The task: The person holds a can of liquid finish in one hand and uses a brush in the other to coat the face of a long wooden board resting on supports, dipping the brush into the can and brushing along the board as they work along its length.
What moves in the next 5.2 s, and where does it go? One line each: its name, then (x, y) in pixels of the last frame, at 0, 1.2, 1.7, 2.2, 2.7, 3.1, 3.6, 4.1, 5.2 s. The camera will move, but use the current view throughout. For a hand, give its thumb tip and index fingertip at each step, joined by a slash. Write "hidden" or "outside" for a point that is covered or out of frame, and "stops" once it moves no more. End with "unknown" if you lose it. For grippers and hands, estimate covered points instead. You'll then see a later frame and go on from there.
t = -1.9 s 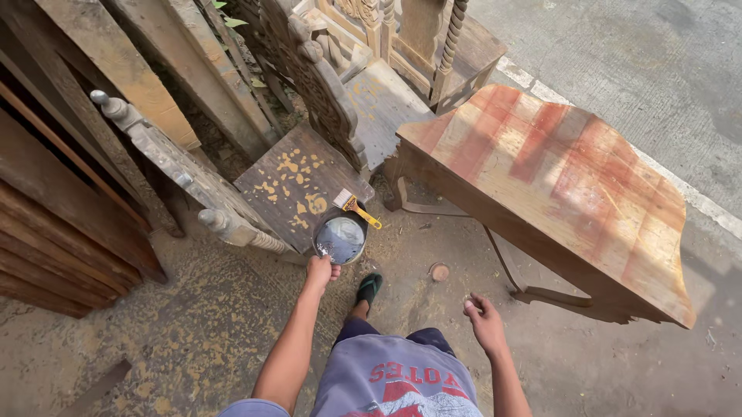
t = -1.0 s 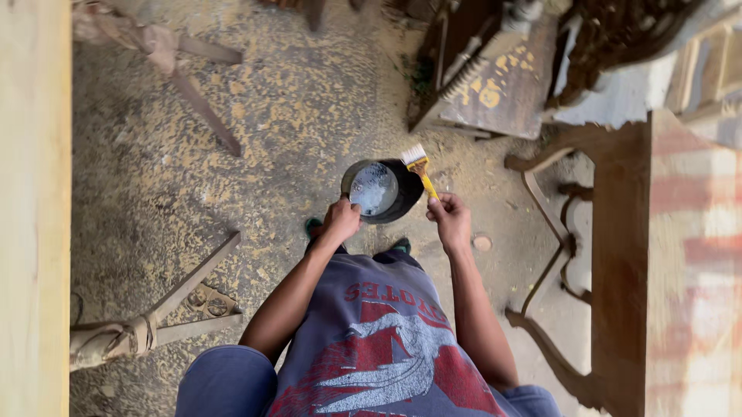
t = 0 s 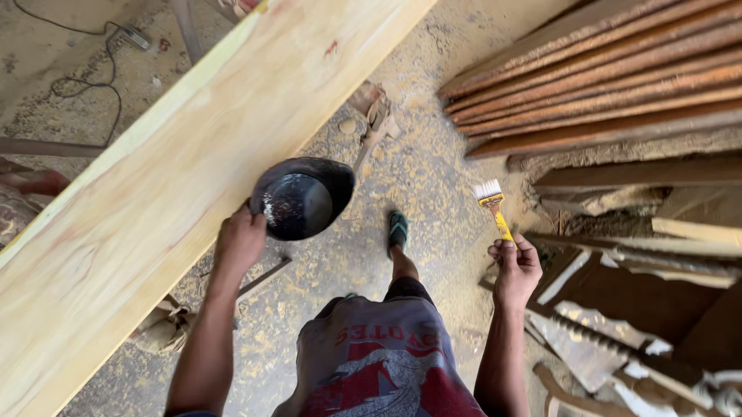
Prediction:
green and yellow tin can: (301, 198) (252, 76) (256, 76) (252, 60) (262, 58) (263, 55) stops
yellow-handled paintbrush: (495, 210) (320, 43) (292, 58) (285, 64) (302, 55) (316, 48) (380, 42) (390, 55) (351, 92)
left hand: (256, 214)/(259, 216) (253, 78)/(230, 53) (276, 82)/(248, 58) (262, 72)/(237, 42) (267, 73)/(246, 46) (260, 63)/(240, 39) (250, 52)/(233, 37) (250, 60)/(233, 44) (249, 63)/(231, 45)
right hand: (510, 243)/(512, 236) (352, 46)/(352, 39) (303, 56)/(301, 50) (289, 69)/(286, 62) (296, 83)/(293, 77) (337, 40)/(336, 39) (402, 40)/(401, 41) (402, 61)/(404, 59) (365, 97)/(362, 90)

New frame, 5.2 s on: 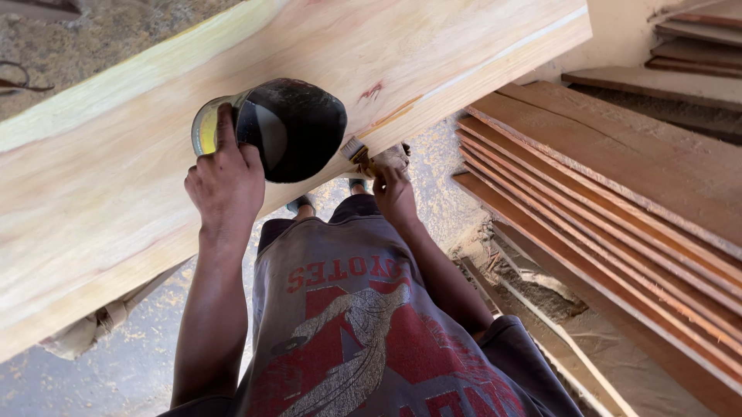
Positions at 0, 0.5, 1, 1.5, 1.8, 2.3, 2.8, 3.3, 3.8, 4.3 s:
green and yellow tin can: (271, 131) (268, 140) (319, 112) (335, 98) (334, 96) (331, 97) (330, 97) (339, 101) (334, 101) (332, 97)
yellow-handled paintbrush: (364, 161) (420, 125) (450, 113) (428, 123) (487, 87) (500, 78) (498, 59) (428, 77) (351, 96) (429, 99)
left hand: (241, 145)/(220, 103) (227, 160)/(208, 120) (280, 140)/(257, 107) (300, 127)/(275, 96) (300, 126)/(274, 96) (295, 129)/(271, 97) (303, 114)/(281, 85) (326, 118)/(306, 81) (323, 117)/(301, 81) (305, 111)/(286, 78)
right hand: (377, 176)/(376, 165) (431, 138)/(429, 128) (456, 131)/(455, 123) (436, 142)/(437, 130) (493, 100)/(492, 94) (504, 92)/(503, 88) (507, 81)/(508, 70) (349, 110)/(345, 107) (372, 102)/(368, 91) (448, 113)/(443, 97)

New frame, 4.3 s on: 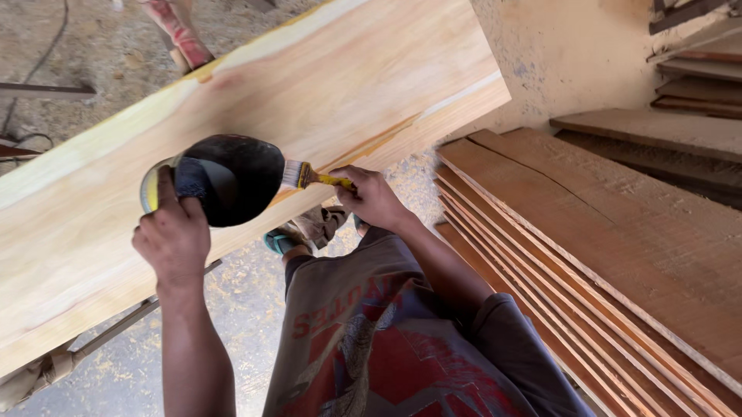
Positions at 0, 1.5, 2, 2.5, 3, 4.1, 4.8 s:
green and yellow tin can: (217, 181) (211, 189) (210, 190) (205, 192) (201, 194) (213, 186) (210, 189)
yellow-handled paintbrush: (317, 177) (470, 117) (490, 104) (501, 95) (513, 89) (332, 160) hidden
left hand: (183, 196)/(163, 168) (161, 226)/(146, 192) (163, 218)/(146, 192) (156, 227)/(139, 200) (151, 230)/(134, 198) (184, 207)/(161, 177) (214, 207)/(183, 175)
right hand: (339, 190)/(333, 175) (475, 129)/(470, 130) (497, 109)/(493, 111) (513, 94)/(514, 91) (522, 95)/(518, 100) (357, 169)/(349, 154) (255, 185)/(258, 183)

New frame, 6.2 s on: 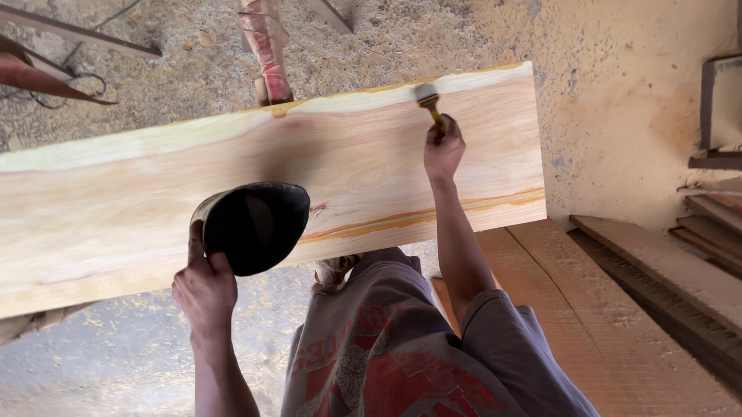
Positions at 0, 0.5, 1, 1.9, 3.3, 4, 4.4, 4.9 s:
green and yellow tin can: (250, 228) (254, 221) (248, 224) (240, 222) (229, 234) (127, 249) stops
yellow-handled paintbrush: (432, 109) (439, 105) (490, 93) (529, 86) (432, 112) (344, 123) (340, 127) (363, 131)
left hand: (205, 253)/(192, 224) (206, 231)/(195, 215) (198, 235)/(185, 223) (190, 243)/(181, 222) (183, 254)/(180, 232) (80, 288)/(70, 261) (73, 287)/(67, 260) (74, 285)/(73, 259)
right hand: (437, 122)/(440, 110) (443, 114)/(445, 105) (496, 101)/(495, 95) (532, 88)/(530, 87) (434, 120)/(437, 113) (345, 131)/(349, 128) (339, 130)/(345, 127) (358, 132)/(363, 132)

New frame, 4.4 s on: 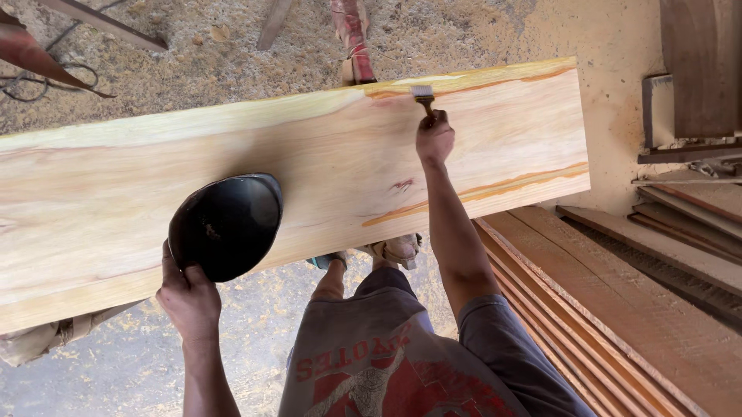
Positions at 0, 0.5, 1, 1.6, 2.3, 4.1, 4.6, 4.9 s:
green and yellow tin can: (226, 227) (218, 227) (211, 226) (202, 229) (210, 214) outside outside outside
yellow-handled paintbrush: (427, 107) (445, 111) (440, 95) (426, 99) (497, 168) hidden hidden hidden
left hand: (184, 263)/(170, 235) (174, 264)/(165, 238) (163, 262)/(162, 243) (156, 270)/(152, 245) (166, 248)/(163, 236) outside outside outside
right hand: (427, 109)/(429, 107) (442, 112)/(444, 113) (443, 95)/(441, 97) (432, 99)/(432, 100) (505, 179)/(504, 172) unknown

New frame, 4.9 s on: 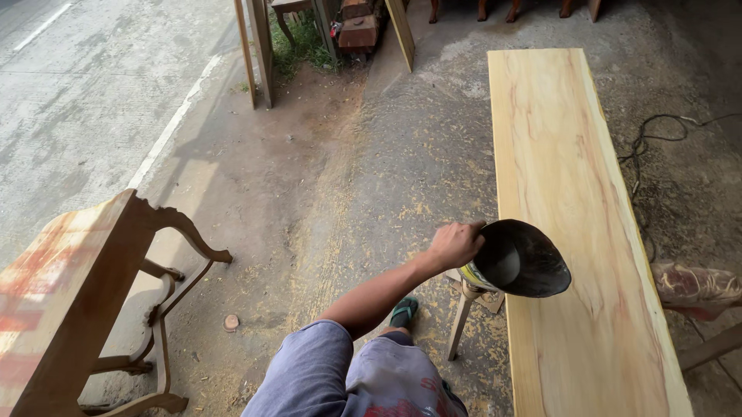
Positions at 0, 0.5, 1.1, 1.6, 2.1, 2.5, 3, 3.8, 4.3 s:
green and yellow tin can: (514, 259) (561, 290) (557, 296) (557, 300) (554, 299) (558, 296) (574, 307) (585, 317) (576, 305)
yellow-handled paintbrush: hidden outside (590, 387) hidden hidden hidden (576, 369) outside outside
left hand: (481, 236)/(483, 226) (538, 258)/(550, 245) (551, 278)/(572, 270) (549, 294)/(578, 290) (547, 291)/(575, 289) (554, 290)/(581, 289) (572, 275)/(589, 275) (591, 284)/(582, 282) (577, 270)/(571, 272)

